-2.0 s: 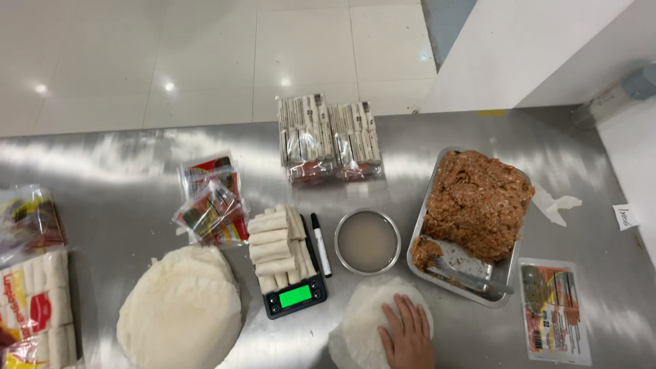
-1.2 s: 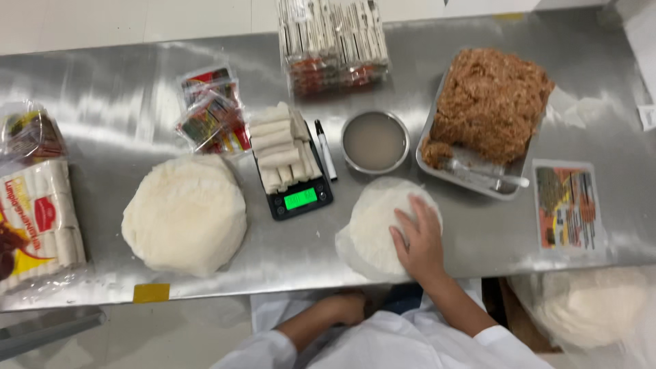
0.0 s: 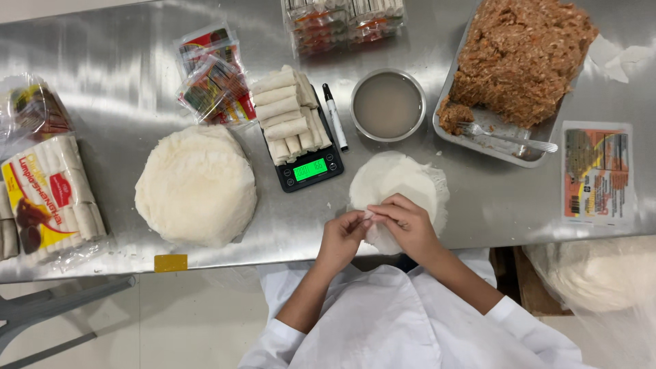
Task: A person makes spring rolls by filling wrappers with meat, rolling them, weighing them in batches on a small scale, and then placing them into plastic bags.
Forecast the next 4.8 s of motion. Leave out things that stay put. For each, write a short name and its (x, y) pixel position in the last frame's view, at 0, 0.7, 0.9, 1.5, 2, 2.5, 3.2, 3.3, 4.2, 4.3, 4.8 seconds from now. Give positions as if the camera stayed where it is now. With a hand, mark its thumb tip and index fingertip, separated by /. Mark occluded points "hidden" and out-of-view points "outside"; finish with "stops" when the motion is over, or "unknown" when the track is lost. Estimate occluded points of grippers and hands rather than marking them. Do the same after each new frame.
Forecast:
thin white spring roll wrapper: (393, 199) (390, 207) (389, 207) (385, 214) (383, 224) (384, 228) (492, 199) (492, 196) (384, 234) (373, 217) (380, 210)
thin white spring roll wrapper: hidden hidden hidden hidden hidden (381, 231) (212, 216) (198, 198) hidden hidden hidden
left hand: (370, 222)/(373, 216) (365, 224)/(364, 230) (364, 225)/(365, 226) (366, 220)/(379, 210) (359, 222)/(371, 205) (352, 210)/(362, 200) (163, 210)/(177, 231) (166, 190)/(143, 187) (293, 208)/(267, 176) (324, 205)/(296, 172) (417, 225)/(407, 193)
right hand: (374, 215)/(367, 204) (371, 211)/(369, 206) (367, 208)/(360, 205) (380, 219)/(383, 198) (387, 216)/(392, 204) (405, 207)/(389, 198) (537, 176)/(527, 190) (494, 180)/(486, 183) (401, 229)/(383, 226) (419, 213)/(409, 207) (517, 145)/(512, 130)

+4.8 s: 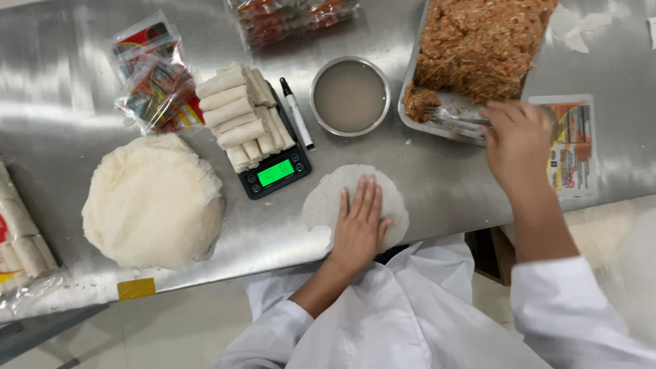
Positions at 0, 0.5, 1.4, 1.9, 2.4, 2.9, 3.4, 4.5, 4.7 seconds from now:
metal fork: (475, 121) (481, 115) (468, 147) (384, 226) (470, 120) stops
thin white spring roll wrapper: (355, 207) (345, 203) (345, 203) (344, 200) (356, 190) (343, 195) (346, 191) (346, 181) (346, 181)
small portion of meat filling: hidden hidden (426, 142) (354, 221) (351, 209) (350, 213) hidden hidden hidden
left hand: (393, 219)/(380, 187) (389, 215)/(371, 177) (373, 255)/(364, 238) (353, 241)/(353, 236) (345, 189)/(340, 180) (332, 218)/(335, 204) (329, 219)/(333, 210) (335, 193)/(339, 190) (346, 206)/(349, 190)
right hand: (488, 128)/(482, 113) (499, 111)/(471, 116) (475, 156)/(473, 147) (385, 224)/(384, 222) (437, 159)/(417, 149) (367, 208)/(367, 203) (347, 212)/(333, 210) (355, 185)/(356, 186) (377, 159)/(358, 146)

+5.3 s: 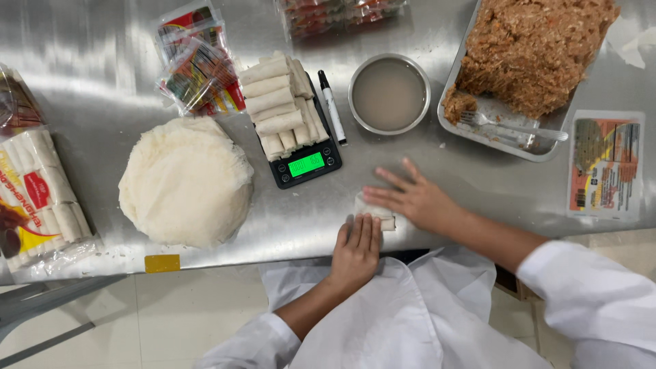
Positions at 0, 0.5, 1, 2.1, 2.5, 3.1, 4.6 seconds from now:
thin white spring roll wrapper: (376, 212) (374, 213) (373, 212) (372, 207) (279, 121) (278, 113) (278, 113)
thin white spring roll wrapper: (187, 183) (187, 183) (187, 183) (187, 183) (187, 183) (192, 183) (380, 199)
left hand: (372, 236)/(380, 221) (372, 233)/(380, 220) (364, 229)/(368, 219) (365, 210)/(367, 201) (275, 139)/(279, 129) (175, 193)/(152, 177) (420, 222)/(406, 180)
right hand: (392, 203)/(364, 197) (416, 212)/(384, 197) (390, 230)/(377, 223) (383, 211)/(375, 198) (387, 216)/(390, 195) (385, 213)/(383, 201) (514, 129)/(511, 125)

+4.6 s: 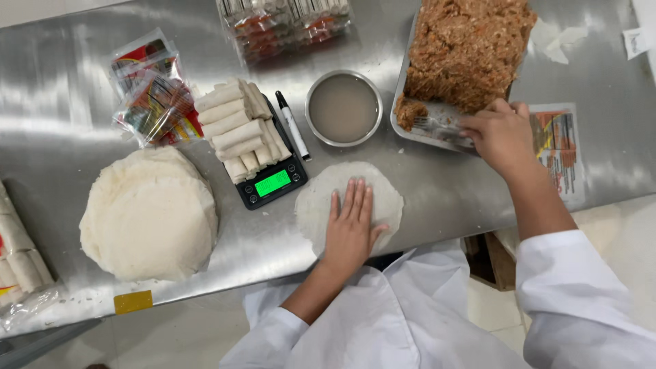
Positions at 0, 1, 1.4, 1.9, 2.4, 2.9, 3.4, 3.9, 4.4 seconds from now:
metal fork: (459, 127) (467, 124) (449, 173) (390, 233) (452, 138) stops
thin white spring roll wrapper: (348, 209) (349, 210) (349, 210) (351, 209) (348, 199) (345, 201) (356, 197) (347, 198) (348, 198)
small portion of meat filling: hidden (423, 124) (404, 167) (351, 238) (356, 223) (349, 221) hidden hidden hidden
left hand: (389, 226)/(370, 188) (372, 270)/(368, 223) (337, 252)/(353, 241) (349, 251)/(349, 250) (354, 218)/(353, 208) (325, 224)/(322, 209) (337, 233)/(344, 223) (347, 231)/(357, 232) (344, 226)/(332, 222)
right hand: (463, 130)/(461, 126) (491, 126)/(473, 118) (461, 184)/(449, 174) (396, 229)/(398, 231) (395, 183)/(383, 178) (371, 214)/(368, 213) (353, 229)/(339, 228) (357, 231)/(347, 219) (363, 219)/(356, 213)

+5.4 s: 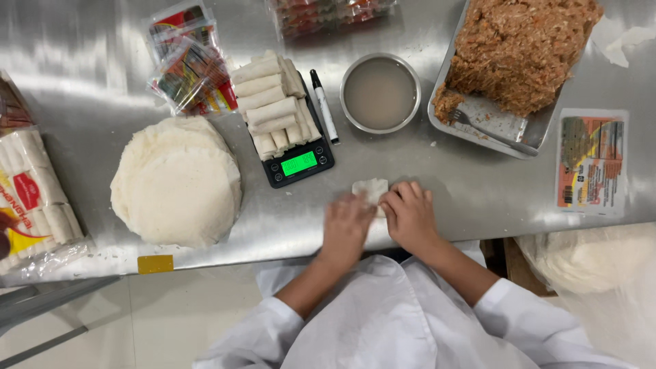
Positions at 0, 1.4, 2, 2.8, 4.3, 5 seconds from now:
thin white spring roll wrapper: (371, 199) (371, 197) (370, 193) (375, 177) (271, 113) (271, 113)
thin white spring roll wrapper: hidden hidden hidden hidden (358, 201) (378, 205)
left hand: (372, 218)/(376, 210) (369, 212)/(376, 202) (358, 192)/(359, 191) (366, 182)/(370, 174) (321, 211)/(330, 210) (404, 214)/(395, 173)
right hand: (382, 204)/(382, 204) (410, 206)/(378, 194) (382, 188)/(381, 190) (388, 182)/(380, 169) (377, 227)/(369, 192) (506, 130)/(499, 127)

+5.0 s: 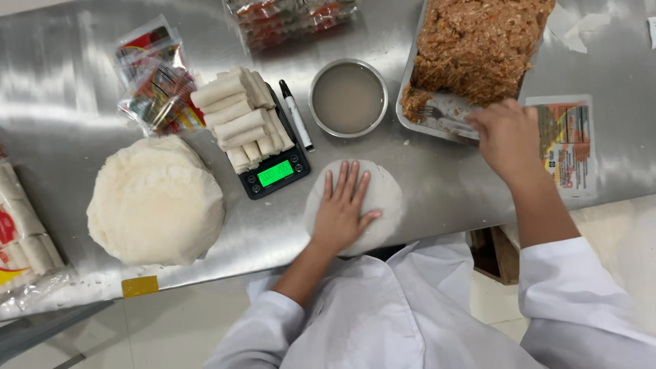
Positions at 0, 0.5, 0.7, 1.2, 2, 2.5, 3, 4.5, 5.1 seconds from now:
metal fork: (461, 122) (469, 114) (471, 115) (463, 139) (466, 130) stops
thin white spring roll wrapper: (354, 206) (344, 205) (344, 205) (344, 205) (341, 205) (340, 194) (341, 191) (338, 182) (339, 194)
small portion of meat filling: hidden hidden (423, 111) (420, 133) (351, 224) hidden hidden hidden hidden
left hand: (381, 213)/(368, 173) (389, 231)/(375, 188) (386, 250)/(373, 204) (351, 243)/(351, 239) (352, 228)/(350, 223) (345, 223)/(345, 219) (312, 222)/(312, 214) (344, 214)/(346, 197) (341, 219)/(346, 207)
right hand: (473, 121)/(466, 120) (517, 118)/(477, 106) (510, 122)/(473, 115) (470, 147)/(468, 135) (498, 146)/(491, 139) (355, 226)/(346, 214) (342, 213)/(329, 210) (370, 163)/(357, 155) (353, 197)/(328, 189)

